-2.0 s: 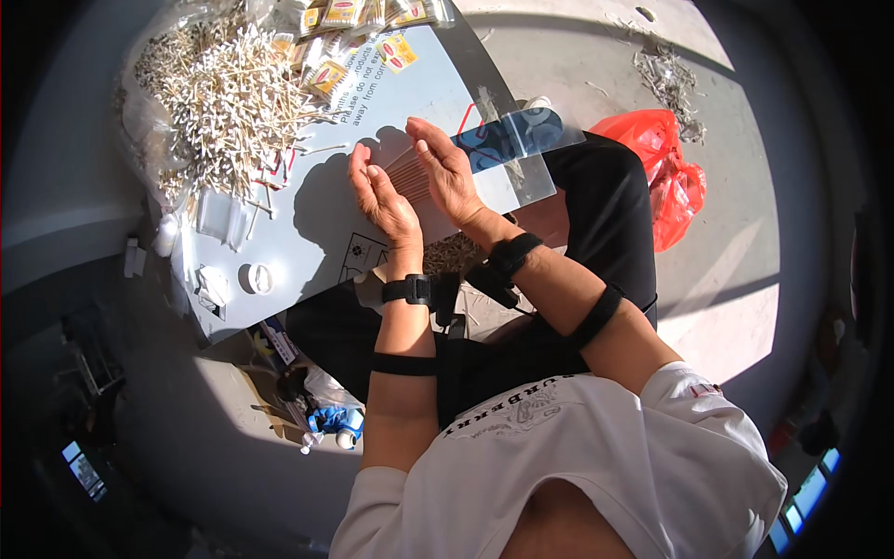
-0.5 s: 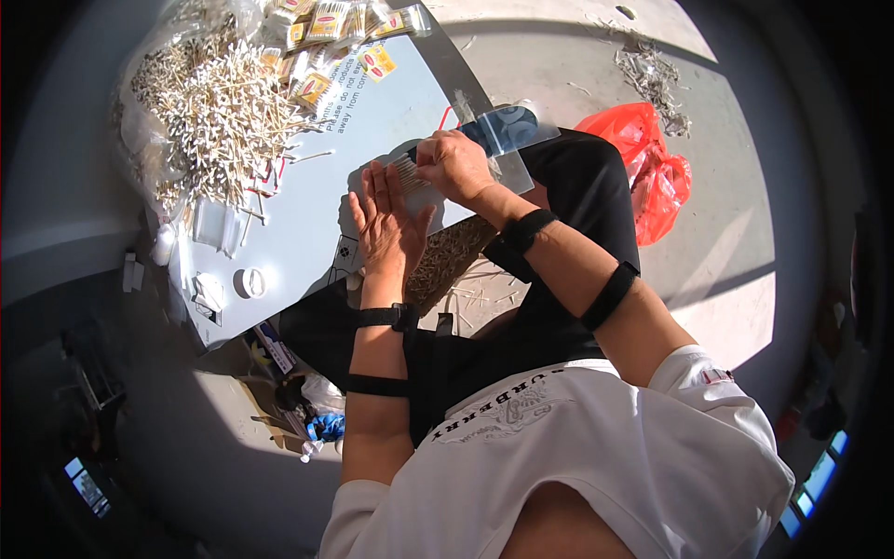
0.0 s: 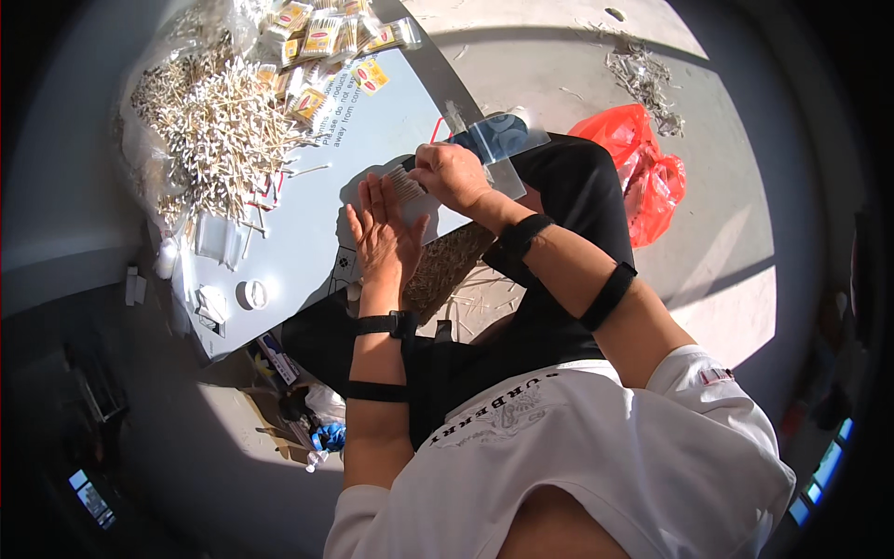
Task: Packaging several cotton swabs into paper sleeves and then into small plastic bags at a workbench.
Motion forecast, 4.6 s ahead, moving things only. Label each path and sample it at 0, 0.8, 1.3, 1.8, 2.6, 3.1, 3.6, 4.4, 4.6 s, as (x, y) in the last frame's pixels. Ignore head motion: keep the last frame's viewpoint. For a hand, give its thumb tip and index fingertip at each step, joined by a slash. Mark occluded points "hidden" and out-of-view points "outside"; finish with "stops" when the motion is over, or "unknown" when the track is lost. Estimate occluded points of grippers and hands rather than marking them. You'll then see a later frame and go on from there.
bunch of wooden cotton swabs: (400, 187) (413, 178) (450, 157) (460, 155) hidden hidden (469, 151) stops
left hand: (423, 215)/(382, 177) (438, 202)/(399, 165) (476, 183)/(433, 142) (489, 185)/(448, 142) unknown
right hand: (417, 180)/(426, 173) (483, 142)/(491, 144) (480, 147)/(488, 147) (481, 146)/(489, 148) (480, 143)/(489, 147) (478, 147)/(489, 147) (495, 146)/(496, 132) (491, 171)/(468, 131) (491, 172)/(467, 131)

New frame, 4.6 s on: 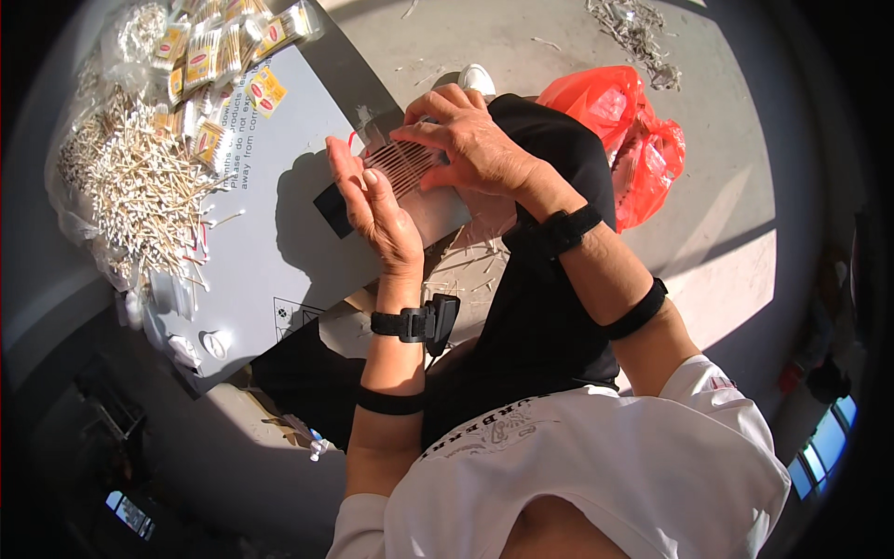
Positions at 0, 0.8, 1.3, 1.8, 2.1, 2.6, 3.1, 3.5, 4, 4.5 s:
small clear plastic bag: (423, 150) (438, 140) (437, 140) (436, 140) (437, 139) (435, 141) (438, 139) (438, 140) (431, 143) (430, 143)
right hand: (432, 182)/(394, 138) (435, 135)/(435, 135) unknown

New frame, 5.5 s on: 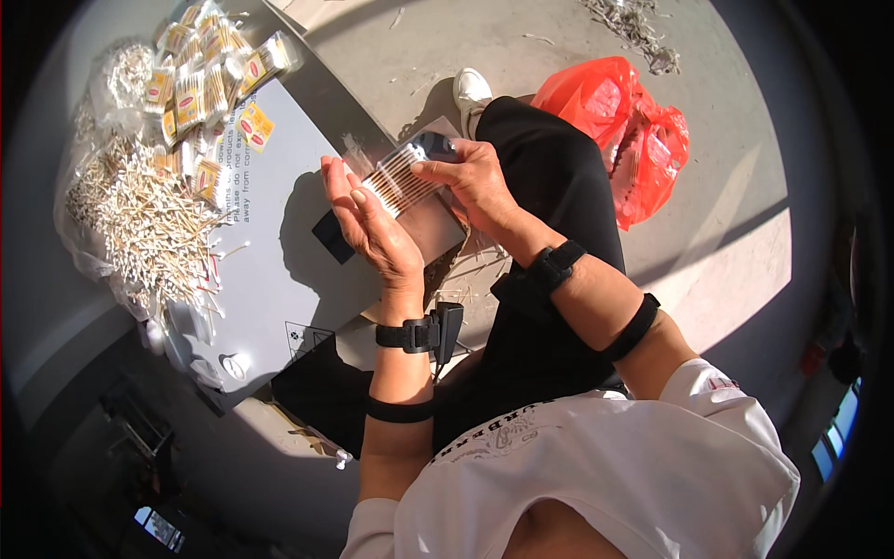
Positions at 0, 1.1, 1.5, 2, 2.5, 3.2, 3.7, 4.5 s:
yellow paper label with red logo: (254, 122) (254, 122) (254, 122) (246, 125) (324, 172) (396, 182) stops
right hand: (415, 169)/(417, 162) (404, 153)/(410, 157) (439, 121)/(439, 145) (443, 121)/(442, 143) (424, 164)/(428, 165) (420, 161)/(419, 161) (420, 163)/(419, 162) (425, 166)/(434, 173)

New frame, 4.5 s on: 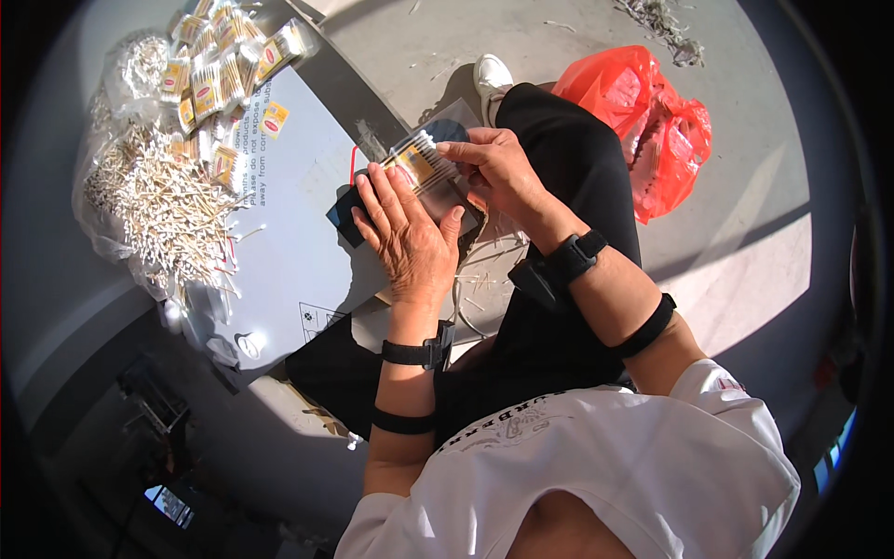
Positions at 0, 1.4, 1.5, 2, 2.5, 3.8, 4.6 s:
left hand: (456, 205)/(392, 169) (359, 182)/(334, 154) unknown
right hand: (440, 152)/(449, 159) (430, 131)/(428, 140) (430, 132)/(431, 141) (443, 160)/(454, 166) (447, 158)/(450, 160) (441, 153)/(442, 153) (441, 155)/(442, 151)

